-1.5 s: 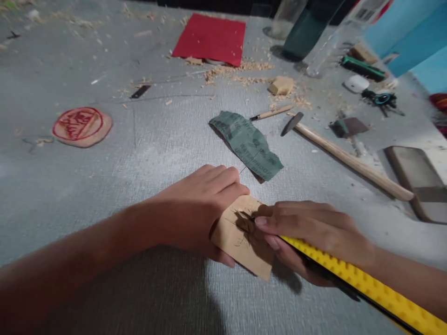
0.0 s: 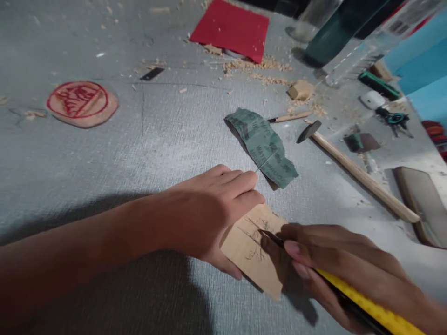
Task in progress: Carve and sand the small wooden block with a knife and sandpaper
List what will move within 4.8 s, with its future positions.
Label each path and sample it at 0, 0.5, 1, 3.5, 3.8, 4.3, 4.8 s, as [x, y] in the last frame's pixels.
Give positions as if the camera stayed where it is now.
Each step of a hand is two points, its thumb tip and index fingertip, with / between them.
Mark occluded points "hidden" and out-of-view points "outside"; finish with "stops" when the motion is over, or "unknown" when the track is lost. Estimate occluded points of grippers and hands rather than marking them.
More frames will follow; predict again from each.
yellow and black utility knife: [353, 301] [403, 313] [351, 280] [367, 280] [357, 273] [339, 267] [356, 294]
left hand: [243, 279]/[261, 211] [242, 276]/[260, 207] [242, 276]/[261, 210] [238, 274]/[260, 207] [240, 277]/[259, 208] [238, 275]/[256, 210] [236, 267]/[253, 208]
right hand: [302, 254]/[284, 255] [323, 256]/[312, 263] [277, 233]/[270, 235] [278, 237]/[271, 231] [279, 235]/[269, 229] [274, 235]/[262, 229] [275, 242]/[277, 261]

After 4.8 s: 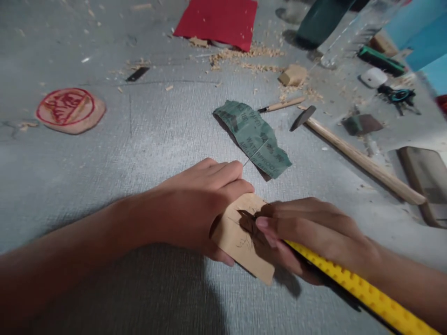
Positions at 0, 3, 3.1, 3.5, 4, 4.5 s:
yellow and black utility knife: [339, 277] [339, 258] [339, 258] [333, 271] [338, 248] [331, 245]
left hand: [230, 259]/[245, 201] [232, 261]/[264, 166] [231, 262]/[266, 167] [232, 259]/[261, 175] [227, 263]/[249, 198] [230, 263]/[247, 200]
right hand: [263, 232]/[264, 250] [262, 218]/[252, 213] [262, 220]/[249, 219] [259, 224]/[246, 226] [273, 219]/[257, 218] [264, 215]/[254, 215]

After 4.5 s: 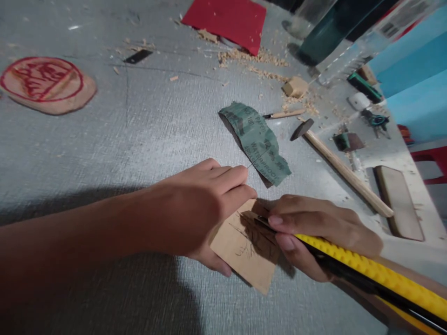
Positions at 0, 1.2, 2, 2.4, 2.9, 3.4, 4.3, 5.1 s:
yellow and black utility knife: [349, 263] [364, 268] [343, 267] [334, 267] [330, 270] [330, 268] [330, 262] [329, 268]
right hand: [271, 225]/[266, 226] [285, 231]/[273, 231] unknown

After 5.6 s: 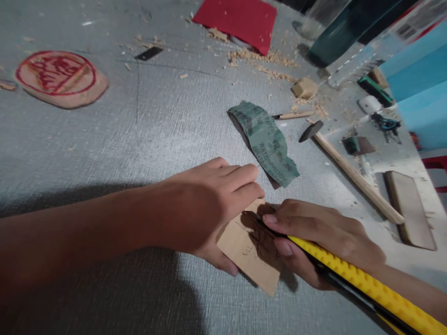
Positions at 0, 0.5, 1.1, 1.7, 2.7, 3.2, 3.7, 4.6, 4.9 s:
yellow and black utility knife: [346, 274] [353, 293] [363, 264] [358, 271] [377, 248] [359, 295] [367, 262] [396, 283] [368, 265]
left hand: [233, 273]/[261, 207] [231, 274]/[258, 207] [234, 273]/[261, 208] [233, 275]/[262, 207] [228, 265]/[255, 211] [234, 263]/[254, 212] [233, 269]/[259, 210] [237, 268]/[251, 214] [243, 276]/[255, 211]
right hand: [272, 233]/[260, 226] [278, 234]/[261, 229] [280, 228]/[268, 221] [278, 231]/[263, 225] [286, 219]/[278, 213] [271, 236]/[263, 232] [291, 236]/[286, 236] [291, 239]/[284, 235] [283, 230]/[276, 225]

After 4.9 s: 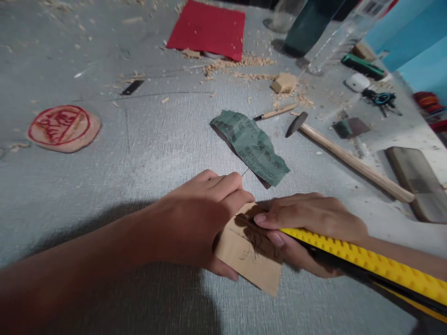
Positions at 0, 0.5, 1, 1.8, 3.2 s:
yellow and black utility knife: [342, 254] [341, 260] [329, 285] [352, 263] [335, 274]
right hand: [271, 229]/[257, 227] [266, 236]/[255, 231] [262, 243]/[254, 242] [278, 237]/[263, 235] [267, 240]/[257, 247]

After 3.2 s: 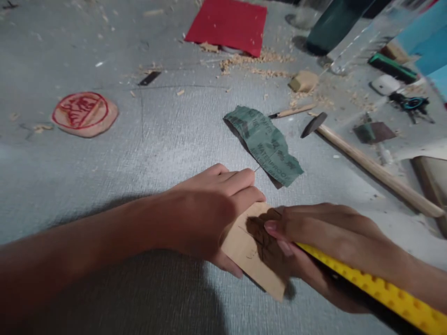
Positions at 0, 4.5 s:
yellow and black utility knife: [351, 280] [377, 294]
left hand: [246, 277]/[262, 207] [245, 273]/[252, 210]
right hand: [276, 239]/[265, 245] [289, 244]/[277, 245]

